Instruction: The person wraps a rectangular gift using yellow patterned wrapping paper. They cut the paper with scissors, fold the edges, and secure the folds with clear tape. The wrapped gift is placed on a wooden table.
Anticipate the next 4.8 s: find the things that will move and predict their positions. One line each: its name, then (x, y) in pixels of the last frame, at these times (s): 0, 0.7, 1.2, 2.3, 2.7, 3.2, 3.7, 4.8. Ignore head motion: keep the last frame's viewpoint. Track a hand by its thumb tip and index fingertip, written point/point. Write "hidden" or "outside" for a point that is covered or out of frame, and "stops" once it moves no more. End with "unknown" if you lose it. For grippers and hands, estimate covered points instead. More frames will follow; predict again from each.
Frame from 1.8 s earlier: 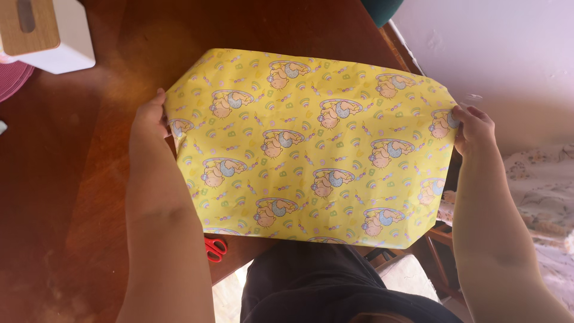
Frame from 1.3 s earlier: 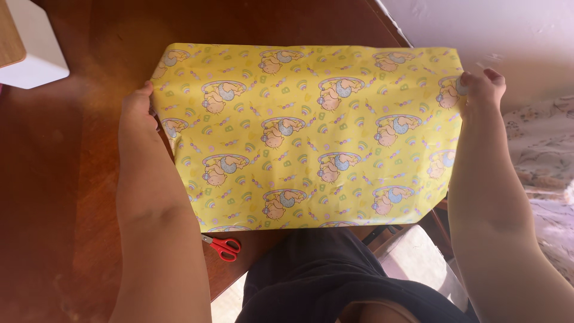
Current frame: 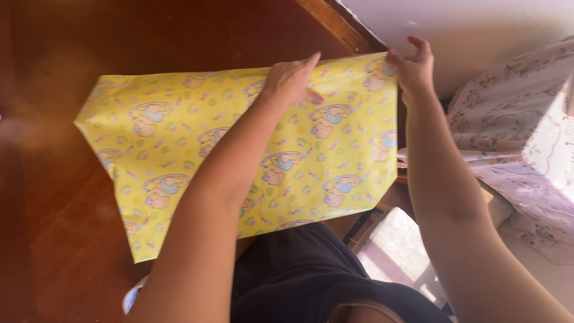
gift in yellow patterned wrapping paper: (247, 151) (229, 150) (229, 147) (229, 146) (228, 149) (227, 148) (227, 147) (228, 137)
strip of clear tape: (413, 29) (331, 63) (328, 72) (329, 78) (399, 69) (403, 58) (406, 38) (321, 87)
left hand: (322, 107)/(316, 53) (306, 106)/(309, 64) (295, 99)/(303, 72) (284, 103)/(305, 82) (288, 103)/(302, 74) (310, 138)/(307, 73) (308, 123)/(307, 80) (292, 108)/(316, 93)
right hand: (389, 54)/(409, 38) (336, 103)/(340, 67) (338, 94)/(332, 73) (335, 100)/(336, 76) (361, 98)/(393, 77) (370, 89)/(398, 64) (370, 89)/(403, 49) (331, 109)/(324, 88)

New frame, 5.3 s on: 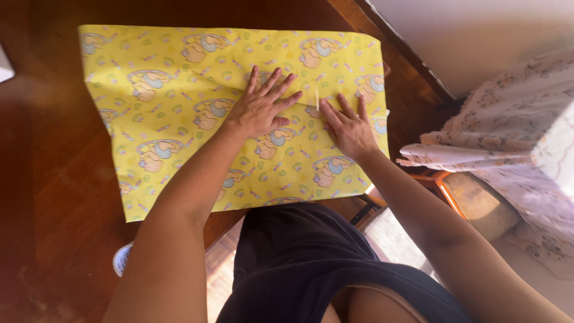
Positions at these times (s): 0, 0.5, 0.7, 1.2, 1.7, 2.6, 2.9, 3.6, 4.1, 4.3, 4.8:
gift in yellow patterned wrapping paper: (240, 121) (252, 121) (258, 123) (251, 125) (248, 125) (247, 127) (249, 128) (252, 115) (255, 121) (265, 124) (266, 124)
strip of clear tape: (318, 98) (324, 101) (333, 104) (333, 100) (335, 102) (335, 107) (344, 103) (256, 60) (244, 59) (242, 61) (246, 58)
left hand: (291, 123)/(301, 93) (244, 103)/(247, 73) (219, 90)/(213, 55) (208, 81)/(220, 60) (223, 84)/(238, 63) (191, 72)/(206, 60) (195, 75)/(206, 57) (229, 72)/(239, 63) (185, 60)/(180, 48) (148, 34)/(136, 37) (148, 37)/(151, 43)
right hand: (326, 126)/(323, 100) (330, 128)/(328, 103) (335, 131)/(335, 106) (335, 126)/(334, 102) (335, 125)/(335, 103) (335, 130)/(336, 108) (338, 128)/(345, 105) (266, 84)/(260, 61) (259, 86)/(244, 60) (248, 85)/(241, 60) (245, 81)/(244, 58)

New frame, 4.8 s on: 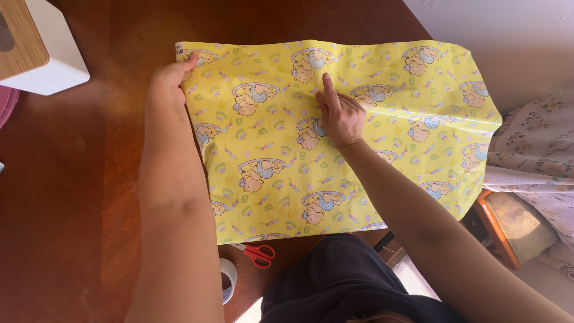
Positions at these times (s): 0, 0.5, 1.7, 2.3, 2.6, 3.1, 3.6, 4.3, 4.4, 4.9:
gift in yellow patterned wrapping paper: (336, 139) (334, 144) (340, 133) (348, 129) (347, 128) (342, 122) (329, 126) (331, 128) (332, 129) (342, 130)
strip of clear tape: (325, 72) (316, 92) (379, 84) (413, 85) (414, 81) (415, 75) (475, 75) (462, 58) (431, 48) (432, 60)
left hand: (194, 54)/(194, 59) (183, 53)/(164, 60) (275, 89)/(285, 75) (272, 88)/(287, 72) (280, 88)/(281, 68) (398, 82)/(371, 46) (398, 103)/(361, 49) (399, 105)/(362, 50) (399, 104)/(364, 51) (343, 98)/(309, 54)
right hand: (319, 96)/(326, 73) (317, 102)/(317, 92) (389, 101)/(385, 82) (422, 107)/(420, 85) (415, 105)/(420, 83) (403, 111)/(421, 81) (428, 106)/(469, 83) (424, 99)/(460, 71) (400, 92)/(435, 62) (389, 95)/(429, 67)

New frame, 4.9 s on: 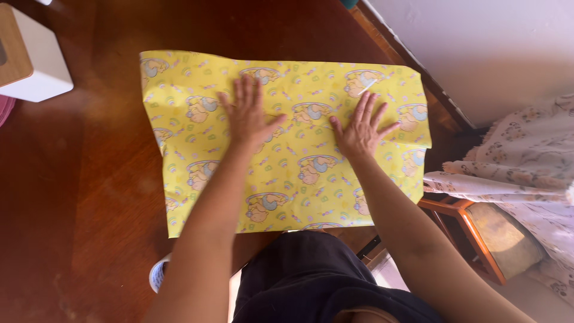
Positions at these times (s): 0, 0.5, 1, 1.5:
gift in yellow patterned wrapping paper: (287, 145) (290, 150) (288, 153) (276, 156)
strip of clear tape: (368, 87) (363, 95) (369, 97) (370, 104)
left hand: (287, 117)/(257, 77) (182, 90)/(149, 68) (146, 82)/(149, 80) (147, 93)/(136, 68)
right hand: (330, 116)/(368, 93) (329, 122)/(366, 101) (332, 125)/(369, 103) (331, 132)/(372, 111)

